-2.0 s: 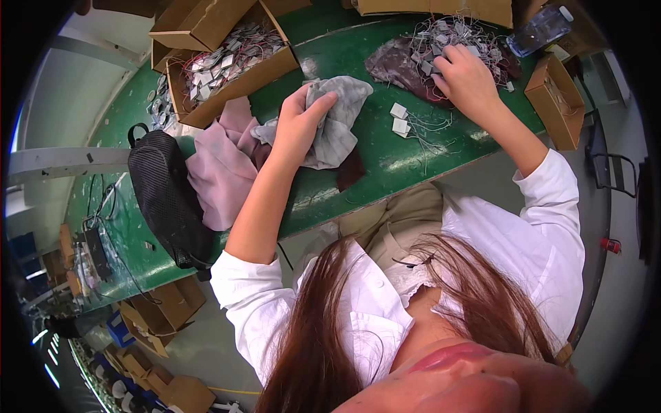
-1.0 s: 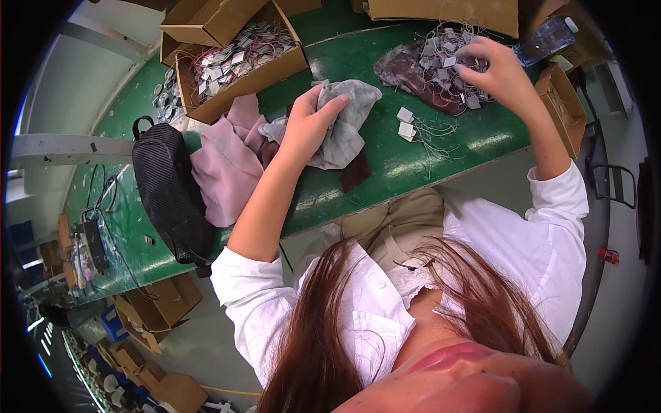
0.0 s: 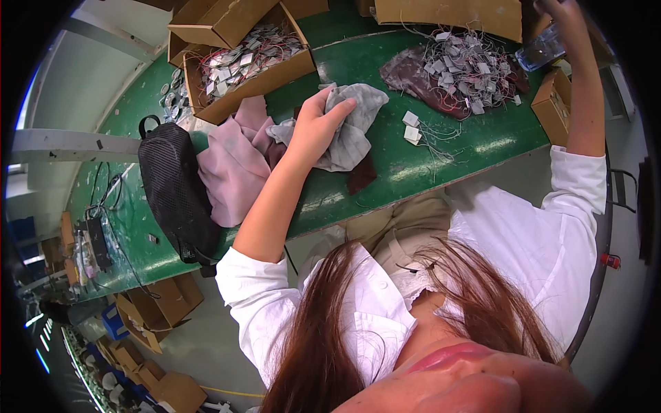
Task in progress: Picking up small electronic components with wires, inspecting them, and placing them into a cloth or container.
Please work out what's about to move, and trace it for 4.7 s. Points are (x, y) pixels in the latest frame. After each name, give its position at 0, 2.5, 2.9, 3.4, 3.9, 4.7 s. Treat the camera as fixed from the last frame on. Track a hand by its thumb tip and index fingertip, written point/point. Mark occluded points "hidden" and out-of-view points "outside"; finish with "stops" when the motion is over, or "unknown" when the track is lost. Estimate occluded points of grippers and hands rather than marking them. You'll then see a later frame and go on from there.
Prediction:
grey wiping cloth: (349, 126) (357, 138) (355, 122) stops
left hand: (352, 101)/(356, 98) (360, 110)/(371, 114) (350, 96)/(362, 100) (328, 92)/(342, 93) (350, 101)/(357, 106) (340, 96)/(344, 93)
right hand: outside (381, 117)/(372, 104) (375, 151)/(379, 134) (378, 146)/(386, 139) (372, 141)/(379, 134) (379, 113)/(387, 133)

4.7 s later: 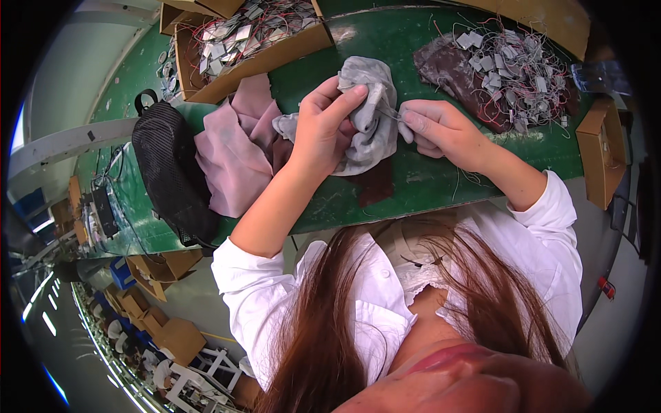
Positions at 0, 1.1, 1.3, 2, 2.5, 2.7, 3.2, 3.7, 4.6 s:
small square wired component: (372, 106) (386, 103) (389, 103) (388, 112) (388, 119) (394, 103) (393, 107) (392, 112) (383, 112)
left hand: (360, 88)/(367, 81) (362, 90)/(376, 95) (335, 74)/(356, 74) (391, 129)/(390, 116) (338, 77)/(356, 80) (351, 90)/(373, 91) (386, 118)/(389, 110) (352, 89)/(366, 83) (340, 71)/(361, 82)
right hand: (406, 117)/(411, 141) (400, 125)/(402, 147) (407, 120)/(408, 144) (404, 147)/(408, 155) (406, 142)/(408, 156) (411, 131)/(410, 145) (405, 136)/(406, 152) (409, 138)/(409, 155) (403, 132)/(410, 122)

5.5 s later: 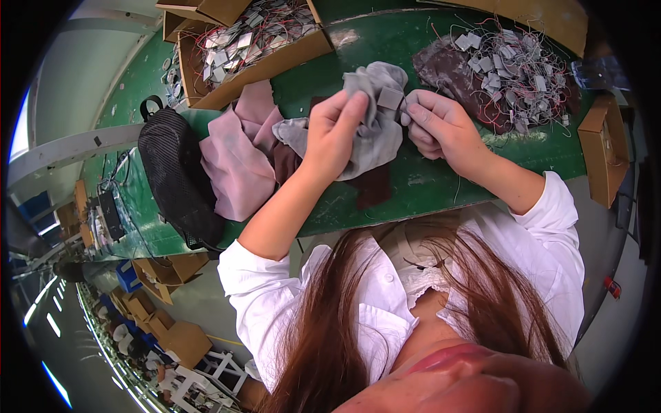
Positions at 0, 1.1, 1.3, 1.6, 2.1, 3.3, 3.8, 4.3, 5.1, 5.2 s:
grey wiping cloth: (373, 124) (354, 115) (368, 126) (378, 132) (364, 122) (366, 125) (365, 123) (382, 137) stops
small square wired component: (389, 98) (384, 110) (386, 103) (384, 109) (382, 117) (386, 109) (387, 122) hidden hidden hidden
left hand: (360, 95)/(378, 95) (306, 75)/(348, 84) (329, 83)/(375, 91) (391, 117)/(389, 106) (339, 78)/(362, 88) (311, 77)/(369, 83) (340, 81)/(371, 89) (396, 121)/(392, 124) (379, 109)/(394, 124) (392, 116)/(395, 126)
right hand: (411, 109)/(405, 120) (403, 125)/(405, 145) (408, 119)/(407, 138) (399, 129)/(401, 145) (403, 128)/(405, 148) (406, 127)/(408, 144) (403, 140)/(407, 141) (405, 142)/(413, 139) (408, 134)/(414, 133) (407, 142)/(414, 137)

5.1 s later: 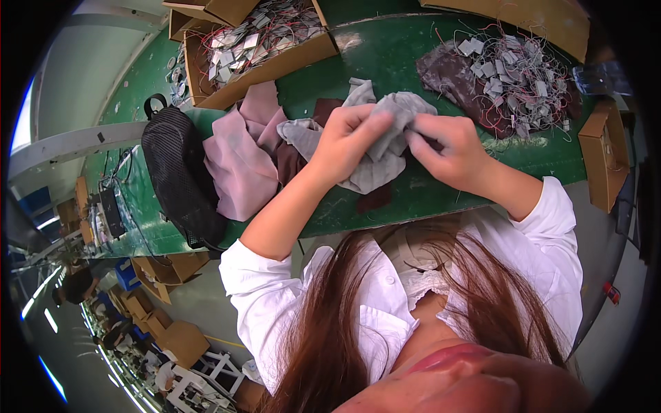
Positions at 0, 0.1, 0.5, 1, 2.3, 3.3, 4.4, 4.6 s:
grey wiping cloth: (381, 141) (382, 142) (382, 144) (376, 149) (370, 131) (371, 127) stops
small square wired component: hidden hidden hidden (392, 132) (436, 139) stops
small square wired component: hidden hidden hidden hidden hidden hidden (477, 0) outside
left hand: (383, 112)/(397, 127) (396, 120)/(399, 130) (387, 116)/(392, 126) (389, 111)/(398, 126) (362, 85)/(374, 91) (362, 94)/(376, 89) (366, 89)/(380, 89) (356, 81)/(374, 83)
right hand: (411, 138)/(417, 136) (410, 145)/(417, 141) (408, 154)/(417, 151) (408, 143)/(415, 138) (457, 152)/(466, 147) (479, 48)/(472, 38) outside outside

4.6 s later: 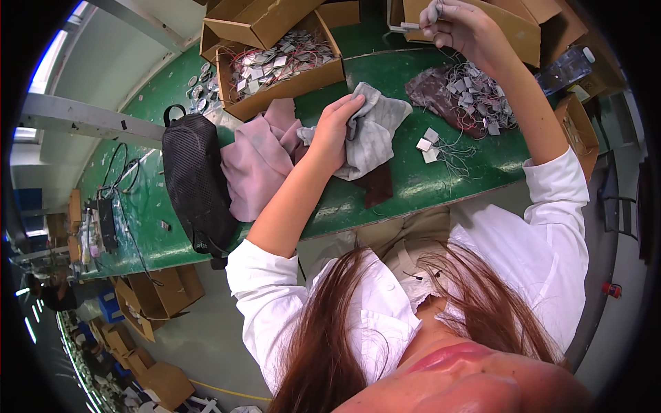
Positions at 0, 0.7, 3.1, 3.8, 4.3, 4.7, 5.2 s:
grey wiping cloth: (371, 132) (370, 134) (383, 146) (382, 130) (378, 130) (384, 138) (383, 145)
small square wired component: (410, 26) (388, 95) hidden (410, 107) (392, 118) stops
left hand: (361, 97)/(374, 100) (358, 87)/(378, 102) (414, 144)/(405, 136) (362, 94)/(382, 97) (352, 104)/(377, 104) (401, 140)/(398, 121) (388, 122)/(389, 123)
right hand: (438, 4)/(430, 8) (411, 102)/(414, 98) (417, 106)/(412, 110) (431, 100)/(419, 112) (413, 114)/(406, 124) (410, 130)/(410, 128) (405, 134)/(410, 138)

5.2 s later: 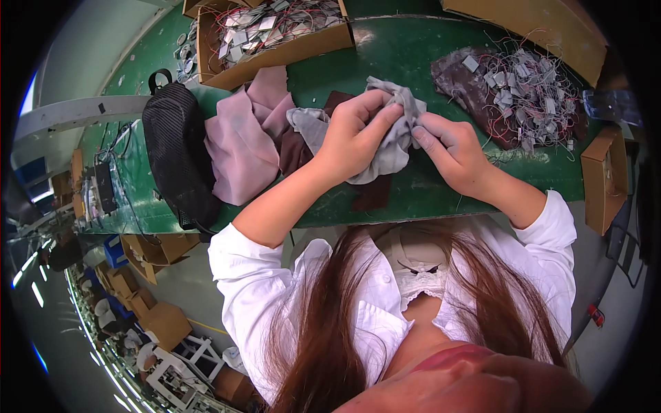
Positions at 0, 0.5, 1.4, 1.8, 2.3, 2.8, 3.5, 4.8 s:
grey wiping cloth: (388, 139) (380, 126) (378, 127) (387, 137) (387, 143) (385, 137) (382, 131) (379, 129)
left hand: (399, 114)/(401, 112) (364, 80)/(385, 85) (340, 70)/(378, 82) (411, 132)/(409, 123) (385, 103)/(401, 113) (393, 111)/(402, 118) (360, 81)/(392, 90) (373, 84)/(395, 92)
right hand: (418, 133)/(424, 137) (432, 121)/(430, 132) (433, 127)/(431, 131) (422, 136)/(422, 133) (429, 130)/(428, 133) (423, 133)/(425, 135) (432, 125)/(432, 131) (441, 116)/(436, 134)

